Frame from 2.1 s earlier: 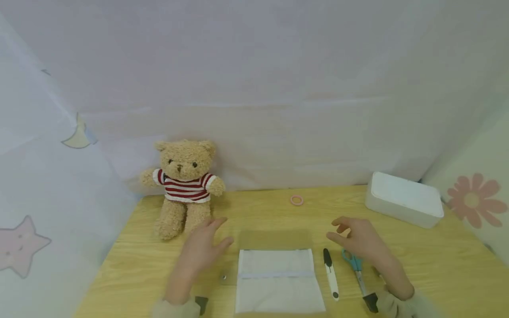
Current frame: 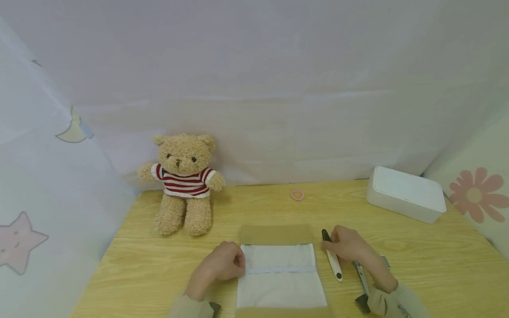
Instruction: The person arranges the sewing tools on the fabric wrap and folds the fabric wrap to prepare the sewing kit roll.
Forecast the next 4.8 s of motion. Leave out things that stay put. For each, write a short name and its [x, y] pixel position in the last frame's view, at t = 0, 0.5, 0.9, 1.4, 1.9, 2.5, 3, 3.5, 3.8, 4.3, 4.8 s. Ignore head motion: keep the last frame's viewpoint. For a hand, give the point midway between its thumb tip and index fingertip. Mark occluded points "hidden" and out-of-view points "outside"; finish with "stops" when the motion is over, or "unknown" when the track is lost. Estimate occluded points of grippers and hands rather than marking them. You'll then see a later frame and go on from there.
white thread snips with black cap: [332, 255] [328, 253] [325, 245] [306, 237] [273, 244] [262, 241] [255, 242] [253, 244] [252, 246] [250, 251] [250, 254]
right hand: [321, 245] [319, 247] [316, 240] [298, 231] [266, 240] [256, 239] [249, 236] [248, 232] [246, 235] [244, 239] [244, 242]

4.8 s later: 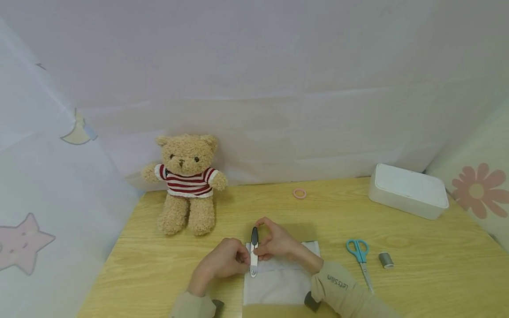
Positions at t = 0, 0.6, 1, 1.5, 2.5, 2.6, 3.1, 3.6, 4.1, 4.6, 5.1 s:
white thread snips with black cap: [254, 252] [250, 260] [250, 262] [249, 267] [248, 271] [248, 286] stops
left hand: [242, 267] [242, 267] [240, 267] [241, 267] [240, 267] [240, 267] [243, 264] [257, 262] [274, 265] [273, 269] [270, 268]
right hand: [247, 240] [248, 244] [248, 247] [249, 251] [248, 250] [249, 249] [263, 239] [287, 231] [318, 226] [348, 230] [356, 238]

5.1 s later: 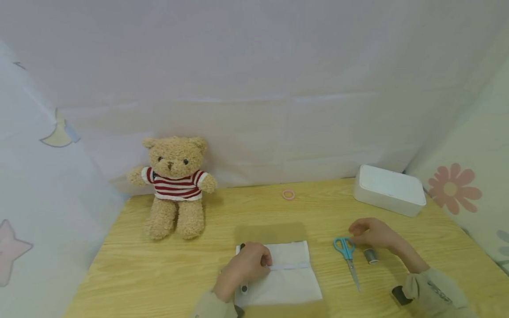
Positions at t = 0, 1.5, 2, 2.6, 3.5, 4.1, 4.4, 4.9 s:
blue-handled scissors: [348, 257] [351, 253] [341, 241] [306, 236] [275, 236] [272, 244] [273, 250] [273, 255]
right hand: [343, 237] [342, 236] [338, 222] [309, 221] [280, 222] [275, 228] [274, 233] [273, 238]

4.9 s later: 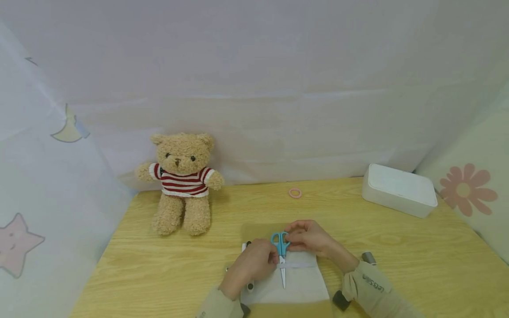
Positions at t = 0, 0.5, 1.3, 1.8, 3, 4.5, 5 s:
blue-handled scissors: [282, 254] [281, 258] [280, 263] [281, 264] [282, 266] [285, 284] [285, 284]
left hand: [268, 265] [268, 265] [267, 264] [268, 264] [267, 264] [284, 265] [283, 266]
right hand: [280, 236] [279, 239] [280, 247] [279, 248] [279, 249] [359, 247] [361, 256]

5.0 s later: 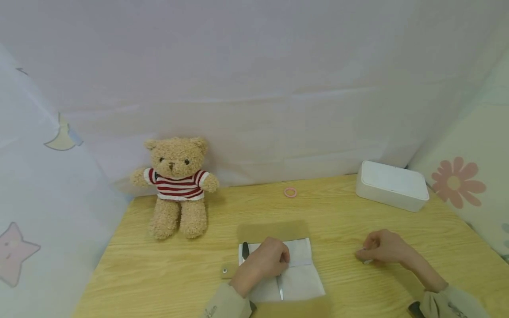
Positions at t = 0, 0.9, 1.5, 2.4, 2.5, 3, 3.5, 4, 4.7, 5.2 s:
gray thread spool: [365, 256] [329, 246] [306, 242] [293, 251] [293, 252] [295, 255] [294, 256] stops
right hand: [356, 252] [320, 242] [299, 239] [287, 248] [287, 249] [287, 252] [285, 253] stops

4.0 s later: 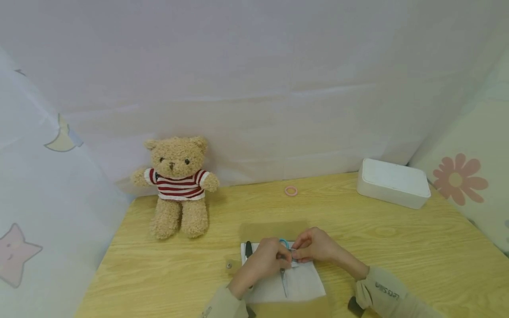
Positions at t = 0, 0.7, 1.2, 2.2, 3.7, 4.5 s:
gray thread spool: [295, 255] [296, 257] [295, 258] [295, 260] stops

